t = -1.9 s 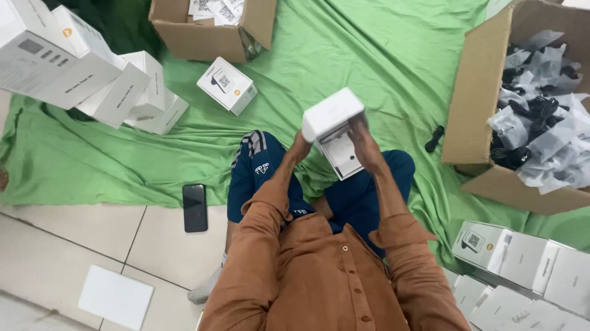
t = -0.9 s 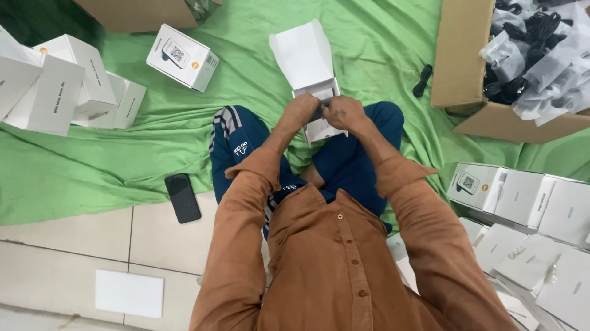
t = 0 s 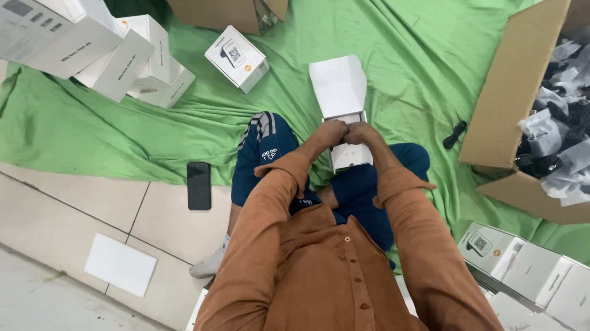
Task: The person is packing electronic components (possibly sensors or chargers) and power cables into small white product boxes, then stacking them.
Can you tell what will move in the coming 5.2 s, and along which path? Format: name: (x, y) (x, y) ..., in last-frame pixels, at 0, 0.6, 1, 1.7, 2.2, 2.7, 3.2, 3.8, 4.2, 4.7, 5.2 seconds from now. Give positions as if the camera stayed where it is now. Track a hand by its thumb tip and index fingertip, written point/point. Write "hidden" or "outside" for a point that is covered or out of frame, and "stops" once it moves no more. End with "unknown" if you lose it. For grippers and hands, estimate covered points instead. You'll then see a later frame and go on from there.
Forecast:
white product box: (348, 138) (342, 130) (342, 130) (351, 127) (362, 120) (363, 119) (364, 114) (367, 117) (367, 120) (372, 124) (370, 127)
bagged charger with black cable: (395, 119) (439, 110) outside hidden hidden hidden hidden hidden hidden hidden hidden
left hand: (342, 137)/(339, 136) (433, 118)/(442, 94) (577, 159)/outside (337, 109)/(328, 103) (357, 128)/(348, 93) (347, 141)/(370, 85) (362, 130)/(361, 77) (356, 89)/(357, 78) (355, 109)/(356, 103) (358, 109)/(359, 100) (354, 122)/(353, 114)
right hand: (345, 138)/(347, 136) (432, 115)/(449, 98) outside (365, 139)/(374, 113) (369, 125)/(397, 112) (361, 145)/(402, 109) (377, 132)/(398, 108) (405, 106)/(425, 84) (380, 139)/(396, 104) (385, 140)/(401, 109) (385, 142)/(399, 111)

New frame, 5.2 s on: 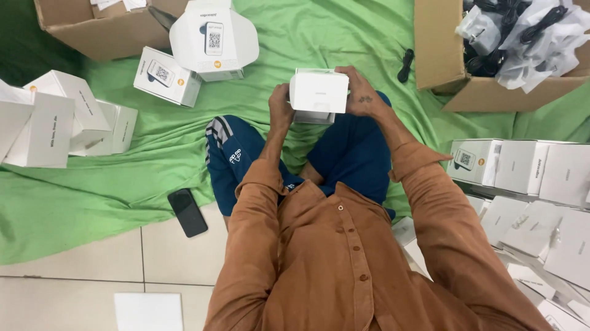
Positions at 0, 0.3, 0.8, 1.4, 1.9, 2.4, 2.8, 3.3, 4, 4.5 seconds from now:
white product box: (317, 95) (318, 91) (321, 87) (319, 95) (319, 88) (315, 82) (312, 81) (310, 88) (313, 77) (312, 73)
left hand: (299, 96)/(294, 87) (296, 88)/(295, 80) (310, 104)/(304, 66) (307, 93)/(301, 62) (308, 95)/(298, 62) (294, 85)/(296, 77) (293, 78)/(292, 71) (266, 83)/(266, 72) (293, 94)/(285, 71) (291, 67)/(287, 45)
right hand: (334, 105)/(336, 69) (335, 107)/(339, 67) (335, 102)/(344, 64) (336, 102)/(339, 68) (339, 97)/(339, 67) (329, 102)/(339, 61) (330, 104)/(336, 61) (345, 114)/(326, 85) (334, 91)/(335, 58) (334, 66)/(334, 68)

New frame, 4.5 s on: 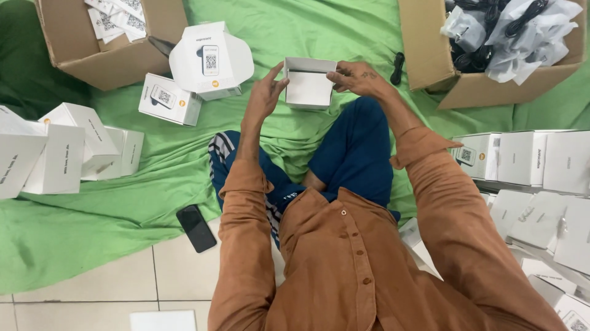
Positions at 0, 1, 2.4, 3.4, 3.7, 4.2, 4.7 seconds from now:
white product box: (309, 84) (311, 99) hidden hidden hidden hidden hidden
white product box: (211, 63) (211, 63) (211, 63) (283, 85) (305, 99) (306, 109) (298, 102)
left hand: (288, 80)/(283, 60) (296, 102)/(284, 79) (317, 121)/(310, 92) (269, 105)/(259, 83) (276, 94)/(276, 87) (318, 148)/(311, 127) (308, 134)/(304, 126)
right hand: (328, 75)/(330, 77) (320, 124)/(328, 78) (428, 134)/(461, 107) (300, 79)/(309, 67) (318, 109)/(326, 101) (298, 150)/(295, 139) (337, 126)/(331, 110)

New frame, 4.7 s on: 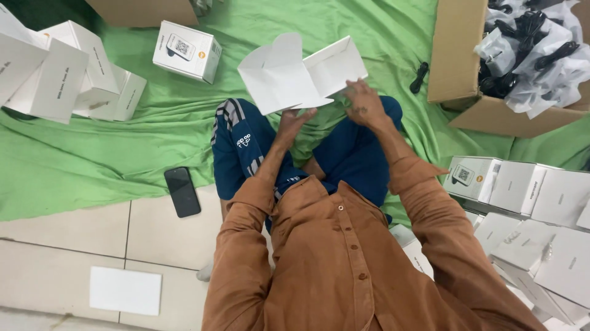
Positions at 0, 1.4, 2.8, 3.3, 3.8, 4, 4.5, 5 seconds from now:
left hand: (314, 111)/(311, 103) (297, 105)/(297, 68) (284, 108)/(285, 66) (292, 96)/(293, 52) (290, 104)/(296, 74) (277, 121)/(296, 81) (294, 107)/(294, 82) (302, 113)/(303, 72)
right hand: (346, 108)/(344, 91) (356, 66)/(366, 54) (341, 86)/(339, 69) (340, 73)/(337, 56) (335, 106)/(328, 76) (335, 110)/(326, 83) (331, 118)/(324, 83) (329, 113)/(324, 85)

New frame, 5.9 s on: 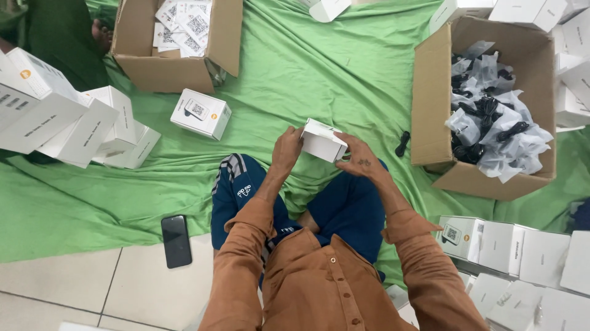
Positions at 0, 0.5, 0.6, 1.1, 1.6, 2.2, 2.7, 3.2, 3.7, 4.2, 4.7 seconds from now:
white product box: (324, 141) (326, 140) (328, 137) (325, 139) (317, 143) outside outside outside hidden hidden hidden
white product box: (201, 114) (201, 114) (201, 114) (201, 114) (201, 114) (201, 114) (201, 114) (201, 114) (184, 104) (248, 113) (298, 112)
left hand: (301, 139)/(303, 126) (303, 139)/(304, 122) (306, 135)/(308, 121) (301, 136)/(304, 124) (307, 139)/(300, 123) (526, 235)/(573, 195) outside outside (207, 89)/(184, 80) (231, 124)/(218, 115) (290, 120)/(268, 109)
right hand: (339, 163)/(336, 131) (342, 154)/(341, 128) (341, 155)/(340, 130) (337, 156)/(338, 128) (316, 164)/(323, 133) (545, 276)/outside outside unknown

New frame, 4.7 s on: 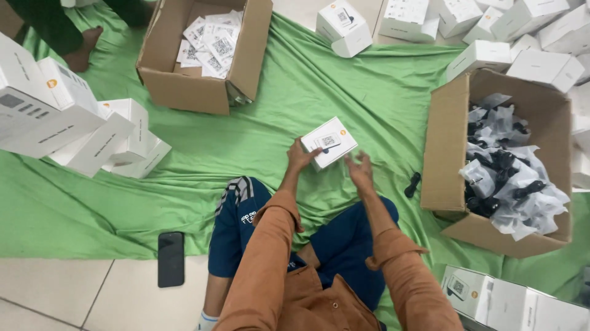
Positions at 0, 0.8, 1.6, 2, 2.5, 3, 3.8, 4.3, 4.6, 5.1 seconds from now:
white product box: (329, 143) (313, 197) (308, 194) (314, 202) (334, 190) (328, 187) (325, 185) (320, 183) stops
bagged charger with black cable: hidden hidden hidden hidden hidden (324, 195) (317, 186) (311, 180) (339, 165) (370, 193)
left hand: (323, 153)/(302, 138) (307, 178)/(307, 182) (301, 213)/(309, 194) (322, 213)/(322, 193) (325, 199)/(324, 185) (312, 208)/(318, 195) (305, 207)/(312, 186) (305, 205)/(310, 183) (313, 191)/(312, 168) (344, 191)/(344, 170)
right hand: (346, 157)/(358, 153) (335, 187)/(335, 187) (319, 201)/(335, 179) (322, 233)/(327, 199) (382, 192)/(359, 185) (332, 190)/(332, 187) (321, 189)/(326, 189) (315, 185)/(321, 178) (340, 181)/(351, 168) (367, 203)/(377, 194)

